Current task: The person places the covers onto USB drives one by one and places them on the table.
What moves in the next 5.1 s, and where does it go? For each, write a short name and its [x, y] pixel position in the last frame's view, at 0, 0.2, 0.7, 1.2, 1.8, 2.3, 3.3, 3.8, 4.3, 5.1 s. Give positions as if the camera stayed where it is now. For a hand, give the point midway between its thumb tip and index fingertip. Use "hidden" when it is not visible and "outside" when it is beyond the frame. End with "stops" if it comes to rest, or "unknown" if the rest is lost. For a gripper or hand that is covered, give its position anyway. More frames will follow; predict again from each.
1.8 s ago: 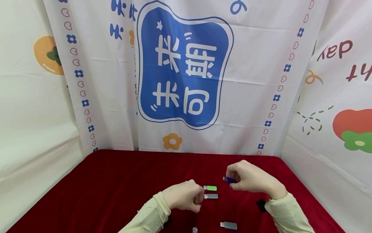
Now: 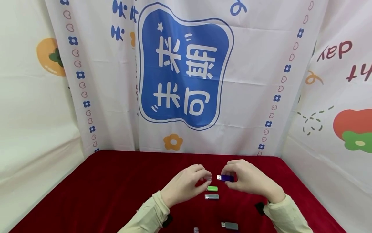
purple USB drive: [226, 178] [224, 179] [221, 182] [220, 182] [219, 179] [218, 179] [215, 183] [214, 187] [211, 197] [212, 205]
clear USB cap: [208, 177] [208, 179] [209, 181] [211, 182] [211, 179] [210, 179] [207, 182] [207, 187] [206, 197] [206, 205]
left hand: [205, 181] [205, 181] [206, 183] [207, 184] [205, 182] [205, 182] [202, 185] [200, 190] [197, 189] [193, 192]
right hand: [219, 180] [217, 182] [214, 184] [213, 185] [211, 182] [210, 181] [207, 185] [208, 189] [206, 198] [211, 207]

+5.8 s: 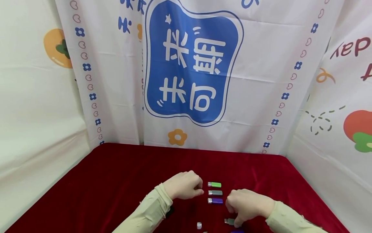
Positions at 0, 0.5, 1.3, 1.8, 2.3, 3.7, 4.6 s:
gray USB drive: [231, 221] [231, 222] [226, 194] [230, 190] stops
left hand: [196, 193] [196, 194] [196, 196] [196, 204] [195, 219] [195, 223] [193, 225]
right hand: [229, 220] [231, 220] [222, 198] [225, 194] stops

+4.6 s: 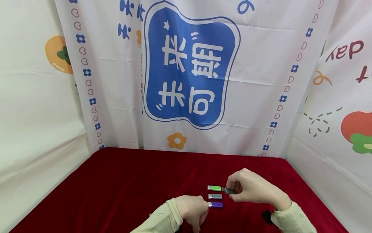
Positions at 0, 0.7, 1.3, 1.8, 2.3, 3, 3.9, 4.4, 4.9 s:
gray USB drive: [229, 191] [229, 191] [228, 192] [228, 193] [228, 190] [225, 189] [222, 190] [220, 189] [221, 186]
left hand: [193, 229] [195, 221] [198, 207] [200, 200] [200, 196] [202, 189] [206, 190] stops

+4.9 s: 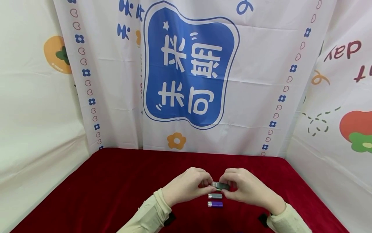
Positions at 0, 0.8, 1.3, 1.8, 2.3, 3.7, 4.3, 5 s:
gray USB drive: [221, 186] [220, 181] [219, 182] [220, 191] [215, 205] [219, 211] stops
clear USB cap: [214, 184] [214, 181] [212, 181] [213, 191] [210, 205] [211, 211] stops
purple USB drive: hidden hidden hidden hidden hidden outside outside [236, 228]
left hand: [209, 189] [208, 186] [207, 186] [198, 183] [197, 182] [198, 191] [198, 193] [199, 196]
right hand: [216, 189] [214, 185] [212, 186] [214, 193] [211, 208] [235, 230] outside [232, 229]

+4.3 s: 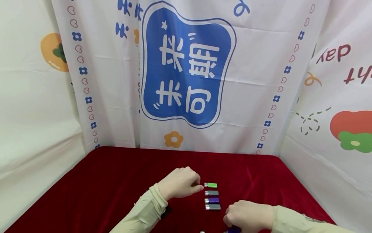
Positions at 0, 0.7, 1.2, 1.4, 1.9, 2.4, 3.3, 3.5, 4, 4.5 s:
purple USB drive: [233, 231] [231, 223] [228, 187] [225, 178] [222, 172] stops
left hand: [195, 189] [196, 193] [198, 209] [198, 215] [199, 227] [199, 229] [199, 232] [199, 232] [198, 232] [198, 229]
right hand: [227, 232] [228, 224] [223, 191] [220, 182] [217, 177] stops

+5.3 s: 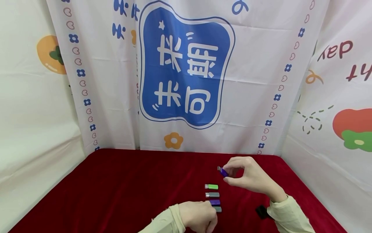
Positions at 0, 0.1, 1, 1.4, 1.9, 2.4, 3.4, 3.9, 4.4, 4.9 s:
purple USB drive: [223, 172] [223, 172] [225, 171] [224, 171] [224, 172] [221, 176] [218, 180] stops
clear USB cap: hidden hidden [208, 199] [206, 183] [206, 177] [207, 176] [208, 178] stops
left hand: [201, 232] [202, 231] [205, 201] [203, 185] [203, 179] [204, 177] [204, 179] stops
right hand: [218, 177] [219, 177] [220, 176] [219, 176] [219, 177] [216, 179] [212, 183] stops

